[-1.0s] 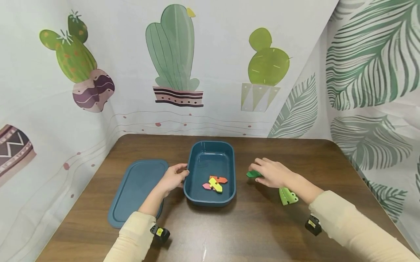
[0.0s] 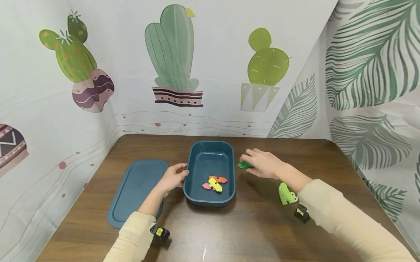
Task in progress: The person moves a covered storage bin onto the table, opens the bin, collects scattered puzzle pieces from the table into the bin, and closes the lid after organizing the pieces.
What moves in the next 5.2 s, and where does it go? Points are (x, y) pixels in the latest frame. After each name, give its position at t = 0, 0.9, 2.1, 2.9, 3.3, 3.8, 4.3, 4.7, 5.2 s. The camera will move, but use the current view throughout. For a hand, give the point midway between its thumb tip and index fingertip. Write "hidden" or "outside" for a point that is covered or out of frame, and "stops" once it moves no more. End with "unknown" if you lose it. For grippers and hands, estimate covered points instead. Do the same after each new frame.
dark green puzzle piece: (245, 165) (238, 158) (225, 156) (217, 157) (214, 159) (211, 161) (210, 162) (210, 162) (210, 170)
right hand: (246, 168) (238, 161) (226, 159) (218, 160) (214, 162) (211, 164) stops

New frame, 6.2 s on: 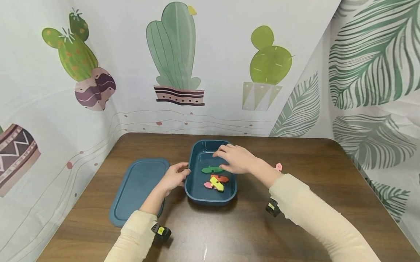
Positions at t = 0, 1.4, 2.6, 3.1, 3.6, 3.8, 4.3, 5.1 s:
right hand: (218, 163) (245, 161) (274, 162) (276, 166) (279, 167) stops

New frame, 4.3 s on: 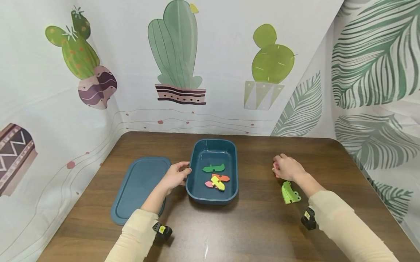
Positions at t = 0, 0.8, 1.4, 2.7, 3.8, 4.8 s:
light pink puzzle piece: (276, 169) (275, 167) (274, 166) (274, 161) (267, 153) (252, 147)
right hand: (277, 165) (279, 168) (279, 167) (280, 164) (272, 155) (256, 148)

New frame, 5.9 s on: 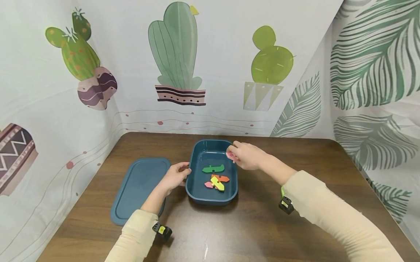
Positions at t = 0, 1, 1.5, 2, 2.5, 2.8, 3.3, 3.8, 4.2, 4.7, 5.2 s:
light pink puzzle piece: (232, 156) (217, 163) (213, 168) (210, 169) (208, 170) (204, 180) stops
right hand: (234, 158) (219, 166) (215, 170) (212, 173) (210, 173) (209, 172) (211, 172) (216, 172) (223, 169) (237, 164) (252, 168)

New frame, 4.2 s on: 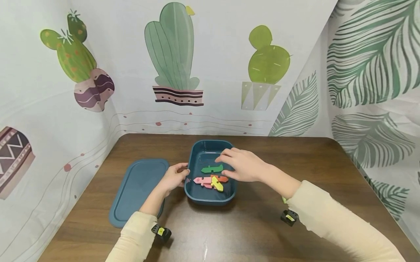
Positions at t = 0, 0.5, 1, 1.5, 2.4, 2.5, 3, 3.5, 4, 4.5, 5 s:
lime green crocodile puzzle piece: (285, 199) (285, 199) (285, 199) (285, 199) (285, 199) (285, 199) (287, 192) (286, 192) (286, 191) (285, 189) (285, 188)
right hand: (221, 169) (236, 164) (250, 168) (262, 174) (278, 184) (279, 185) (283, 188) stops

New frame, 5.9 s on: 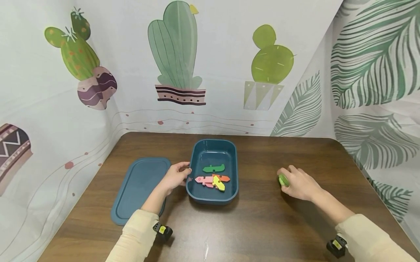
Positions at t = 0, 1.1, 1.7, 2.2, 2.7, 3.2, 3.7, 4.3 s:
lime green crocodile puzzle piece: (284, 180) (275, 169) (268, 163) (260, 161) (253, 159) (243, 157) (236, 156) (227, 156)
right hand: (283, 182) (275, 169) (267, 164) (259, 162) (251, 160) (242, 158) (234, 157) (225, 158)

